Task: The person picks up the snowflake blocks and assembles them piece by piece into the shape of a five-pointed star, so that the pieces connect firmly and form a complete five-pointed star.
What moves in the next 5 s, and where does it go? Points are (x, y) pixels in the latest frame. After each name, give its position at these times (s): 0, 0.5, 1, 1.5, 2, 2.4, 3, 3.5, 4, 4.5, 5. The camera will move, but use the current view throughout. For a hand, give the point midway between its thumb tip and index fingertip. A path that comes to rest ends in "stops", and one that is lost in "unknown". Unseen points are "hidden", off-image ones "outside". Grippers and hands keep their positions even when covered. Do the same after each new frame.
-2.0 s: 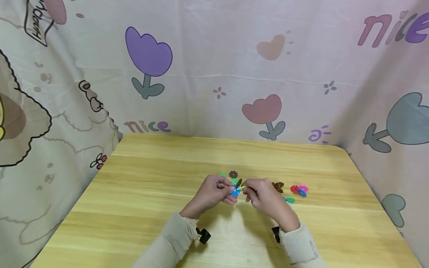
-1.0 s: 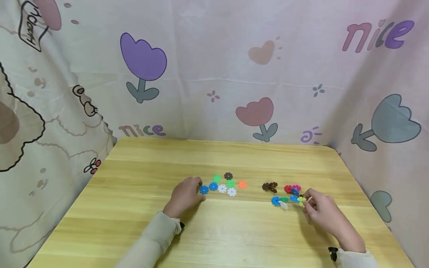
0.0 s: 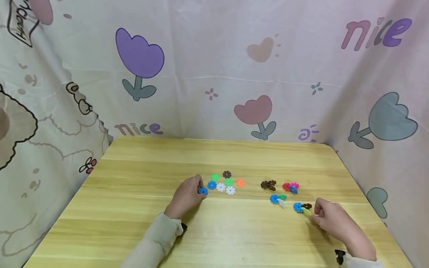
blue snowflake block: (203, 191) (209, 187) (214, 185) (215, 185) (213, 186) (211, 182) (212, 181) (213, 183) (213, 178) stops
white snowflake block: (231, 191) (231, 191) (231, 191) (230, 191) (225, 181) (221, 179) (221, 179) (220, 182) (219, 172) (215, 169) (216, 171)
left hand: (200, 195) (205, 189) (210, 187) (210, 187) (209, 185) (207, 182) (208, 182) (210, 183) (208, 180) stops
right hand: (309, 217) (260, 195) (224, 192) (226, 195) (222, 188) (218, 185) (218, 186) (218, 186) (219, 181) (216, 190) (219, 191)

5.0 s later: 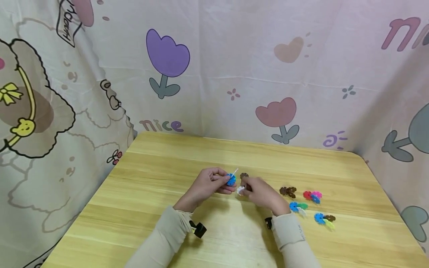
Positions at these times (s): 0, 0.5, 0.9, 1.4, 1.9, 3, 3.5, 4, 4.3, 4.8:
blue snowflake block: (231, 179) (232, 180) (232, 180) (230, 182) (230, 183) (228, 183) (228, 183) (226, 178) (226, 177) (225, 169)
white snowflake block: (241, 191) (241, 178) (240, 178) (238, 181) (238, 181) (234, 186) (235, 186) (235, 186) (233, 186) (230, 179)
orange snowflake block: hidden hidden hidden hidden hidden (257, 186) (255, 188) (245, 177) (245, 176) (242, 175)
right hand: (236, 193) (238, 184) (237, 185) (237, 186) (235, 186) (255, 190) (252, 190) (242, 183) (240, 182) (236, 184)

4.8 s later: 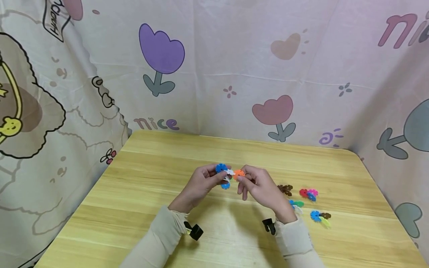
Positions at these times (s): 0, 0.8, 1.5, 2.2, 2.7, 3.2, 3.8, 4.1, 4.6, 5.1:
blue snowflake block: (221, 168) (218, 171) (217, 170) (218, 170) (220, 173) (219, 175) (218, 176) (220, 178) (220, 177) (216, 175)
white snowflake block: (230, 172) (228, 174) (226, 175) (225, 177) (227, 180) (227, 180) (226, 180) (228, 182) (229, 180) (225, 178)
orange snowflake block: (239, 174) (236, 175) (233, 177) (231, 181) (233, 183) (233, 184) (233, 182) (235, 184) (235, 183) (232, 179)
brown snowflake cluster: (285, 190) (285, 190) (285, 190) (285, 190) (285, 190) (283, 190) (264, 175) (250, 175) stops
left hand: (225, 173) (223, 174) (222, 173) (228, 182) (229, 187) (229, 187) (229, 186) (231, 187) (231, 185) (228, 183)
right hand: (232, 183) (231, 179) (228, 181) (252, 172) (287, 181) (284, 191) (263, 184) (249, 185) (246, 185) (241, 184)

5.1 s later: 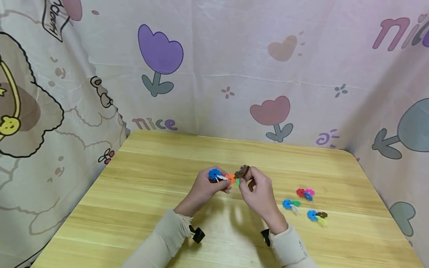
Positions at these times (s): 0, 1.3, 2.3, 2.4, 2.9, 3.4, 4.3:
blue snowflake block: (214, 174) (214, 179) (216, 197) (213, 202) (218, 213) (217, 208) (218, 203)
white snowflake block: (223, 177) (223, 182) (222, 196) (221, 199) (223, 206) (221, 201) (222, 196)
white snowflake block: (218, 180) (220, 184) (222, 201) (221, 206) (227, 211) (225, 207) (226, 201)
orange snowflake block: (230, 179) (231, 183) (229, 191) (228, 196) (228, 197) (225, 193) (226, 190)
brown snowflake cluster: (245, 174) (244, 176) (238, 178) (235, 181) (228, 185) (223, 179) (223, 175)
right hand: (239, 184) (235, 180) (231, 179) (229, 183) (232, 179) (237, 185) (236, 193)

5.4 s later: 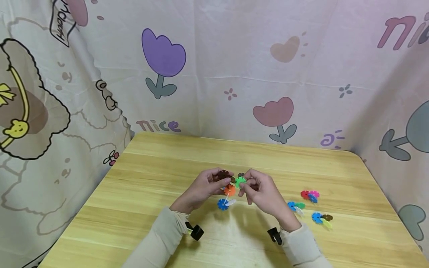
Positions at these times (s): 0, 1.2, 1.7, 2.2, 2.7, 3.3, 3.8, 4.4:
blue snowflake block: (223, 204) (236, 215) (234, 216) stops
white snowflake block: (227, 198) (235, 207) (233, 207) stops
white snowflake block: (231, 203) (242, 209) (238, 212) stops
orange snowflake block: (230, 191) (236, 198) (234, 198) stops
brown snowflake cluster: (225, 177) (225, 185) stops
green snowflake block: (240, 182) (240, 185) stops
blue, green and white snowflake cluster: (296, 207) (296, 207) (296, 207) (294, 207) (293, 207) (256, 180) (251, 182) (249, 180)
left hand: (228, 179) (234, 189) (233, 191) stops
right hand: (236, 188) (235, 186) (274, 186) (293, 206) (296, 206) (256, 190) (253, 192) (248, 186)

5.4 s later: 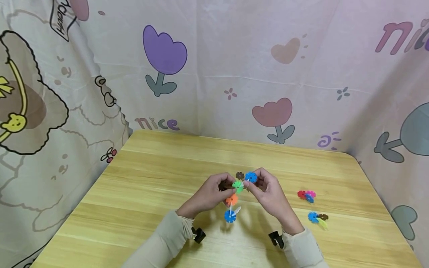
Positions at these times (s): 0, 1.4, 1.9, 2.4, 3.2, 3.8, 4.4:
blue snowflake block: (230, 217) (235, 228) (236, 231) (234, 223) (235, 223) (236, 220) (236, 217)
white snowflake block: (231, 208) (233, 219) (234, 223) (230, 216) (231, 216) (231, 213) (232, 211)
white snowflake block: (237, 211) (240, 220) (241, 223) (237, 216) (238, 215) (237, 212) (238, 209)
orange snowflake block: (232, 200) (233, 209) (231, 213) (227, 206) (228, 207) (228, 204) (228, 202)
brown snowflake cluster: (225, 186) (224, 197) (221, 207) (214, 201) (215, 202) (217, 200) (217, 198)
green snowflake block: (238, 187) (237, 194) (232, 199) (225, 192) stops
blue, green and white snowflake cluster: (249, 179) (244, 181) (237, 184) (230, 178) stops
single brown snowflake block: (240, 176) (240, 176) (240, 176) (240, 176) (242, 176) (245, 186) (241, 186)
left hand: (234, 191) (236, 190) (233, 189) (226, 174) (226, 178) (225, 173) (222, 178)
right hand: (243, 184) (238, 182) (233, 181) (240, 177) (236, 180) (241, 191) (238, 191)

